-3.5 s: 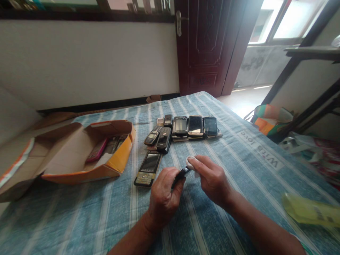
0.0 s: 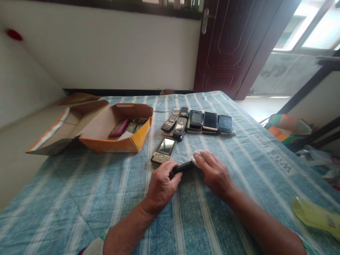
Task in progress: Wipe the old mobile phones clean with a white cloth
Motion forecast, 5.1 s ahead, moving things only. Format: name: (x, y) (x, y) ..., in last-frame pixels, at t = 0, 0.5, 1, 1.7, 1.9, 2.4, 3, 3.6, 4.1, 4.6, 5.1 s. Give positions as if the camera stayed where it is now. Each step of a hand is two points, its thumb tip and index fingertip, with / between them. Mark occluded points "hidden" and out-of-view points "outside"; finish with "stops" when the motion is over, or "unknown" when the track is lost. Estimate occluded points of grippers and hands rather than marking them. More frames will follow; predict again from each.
black mobile phone: (182, 168) (173, 172) (173, 169) (172, 169) (173, 169) (182, 166) (183, 167) (178, 170) (178, 171) (180, 170) (174, 172)
white cloth: (195, 159) (185, 163) (182, 162) (182, 163) (184, 160) (197, 155) (194, 157) (189, 161) (189, 161) (190, 160) (186, 162)
right hand: (201, 163)/(193, 157) (186, 174)/(181, 166) (182, 173)/(177, 165) (183, 175)/(177, 167) (185, 172)/(180, 164) (204, 159)/(195, 152) (200, 161)/(191, 156) (192, 168)/(186, 162) (192, 167)/(187, 161) (195, 166)/(188, 161) (186, 172)/(180, 165)

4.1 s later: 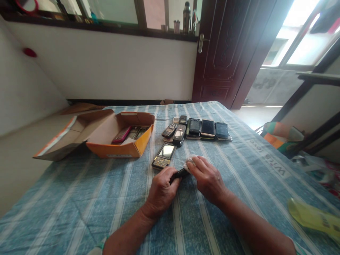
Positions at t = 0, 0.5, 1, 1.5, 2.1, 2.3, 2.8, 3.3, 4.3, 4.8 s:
black mobile phone: (179, 174) (180, 174) (175, 175) (177, 176) (179, 174) (179, 174) (173, 179) (177, 177) (188, 175) (181, 182)
white cloth: (189, 164) (190, 163) (186, 164) (185, 165) (190, 161) (190, 161) (182, 168) (187, 166) (199, 164) (188, 171)
left hand: (178, 176)/(180, 176) (178, 177)/(180, 176) (177, 175)/(180, 177) (175, 178)/(179, 179) (175, 178)/(179, 178) (176, 177)/(179, 178) (174, 178)/(180, 178) (177, 178)/(181, 179) (181, 182)/(184, 182) (182, 182)/(185, 181)
right hand: (192, 169)/(187, 165) (194, 169)/(188, 164) (186, 174)/(180, 168) (190, 173)/(183, 167) (195, 169)/(187, 164) (197, 168)/(188, 162) (184, 180)/(178, 174) (188, 175)/(182, 172) (206, 167)/(195, 161) (189, 178)/(186, 181)

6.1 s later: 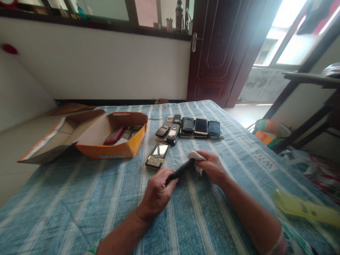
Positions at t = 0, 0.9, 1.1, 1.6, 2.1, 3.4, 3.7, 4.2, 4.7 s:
black mobile phone: (180, 171) (181, 171) (180, 172) (174, 180) (175, 175) (172, 179) (176, 174) stops
white cloth: (197, 159) (198, 156) (197, 159) (187, 173) (191, 162) (183, 168) (187, 165) (185, 165) (189, 172)
left hand: (174, 179)/(176, 179) (175, 180)/(178, 180) (177, 179)/(179, 177) (181, 179)/(184, 171) (179, 177)/(180, 172) stops
right hand: (195, 162)/(190, 156) (194, 161)/(194, 152) (192, 163)/(192, 155) (184, 176)/(180, 168) (194, 166)/(186, 156) (188, 176)/(178, 168) (190, 167)/(183, 162) (190, 169)/(180, 163) (187, 175)/(178, 171)

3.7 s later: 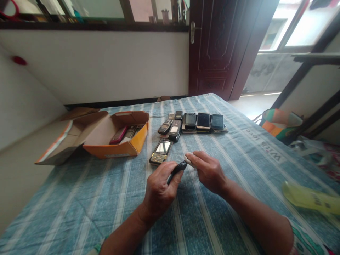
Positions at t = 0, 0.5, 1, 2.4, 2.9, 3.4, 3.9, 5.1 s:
black mobile phone: (177, 169) (178, 170) (178, 169) (168, 177) (167, 174) (174, 179) (177, 178) (179, 182)
white cloth: (189, 160) (187, 161) (191, 168) (178, 172) (182, 176) (181, 172) (181, 172) (175, 167)
left hand: (180, 171)/(181, 168) (181, 172)/(182, 168) (181, 173)/(182, 168) (170, 181)/(170, 176) (165, 176)/(166, 176) (170, 176)/(170, 179) (173, 171)/(173, 173) (179, 186)/(175, 167)
right hand: (192, 163)/(184, 157) (192, 164)/(182, 159) (189, 170)/(180, 166) (184, 177)/(172, 169) (185, 174)/(174, 168) (187, 173)/(175, 169) (188, 176)/(176, 172) (180, 172)/(180, 180)

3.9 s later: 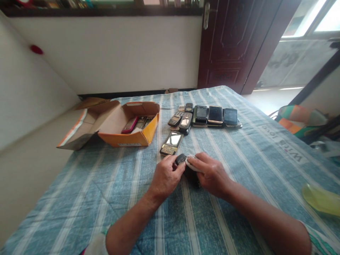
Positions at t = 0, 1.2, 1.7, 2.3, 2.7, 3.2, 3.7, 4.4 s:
white cloth: (191, 164) (185, 159) (188, 163) (187, 159) (187, 162) (185, 163) (182, 166) (180, 164)
left hand: (184, 162)/(183, 164) (189, 178)/(185, 159) (190, 178)/(187, 168) (190, 177)/(187, 168) (188, 176)/(186, 168) (190, 178)/(183, 157) (188, 177)/(184, 159) (187, 177)/(184, 160)
right hand: (199, 168)/(187, 164) (190, 164)/(190, 172) (191, 166)/(193, 174) (191, 168)/(192, 175) (191, 172)/(192, 179) (189, 173)/(191, 180) (185, 174)/(188, 183) (183, 173)/(185, 185)

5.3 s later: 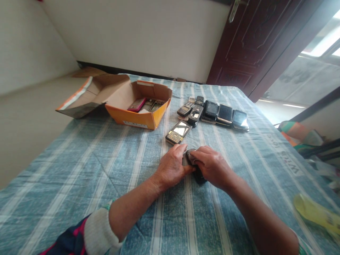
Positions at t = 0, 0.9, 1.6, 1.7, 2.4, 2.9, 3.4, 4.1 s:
black mobile phone: (195, 168) (192, 166) (196, 167) (197, 168) (198, 167) (197, 167) (197, 167) (187, 159)
white cloth: (190, 155) (188, 155) (190, 150) (192, 150) (197, 151) (198, 153) (198, 154) (190, 152)
right hand: (197, 160)/(191, 164) (192, 161)/(191, 167) (194, 157)/(192, 162) (198, 155)/(195, 160) (203, 156)/(199, 160) (202, 157)/(199, 162) (203, 158)/(200, 163) (194, 161)/(191, 167)

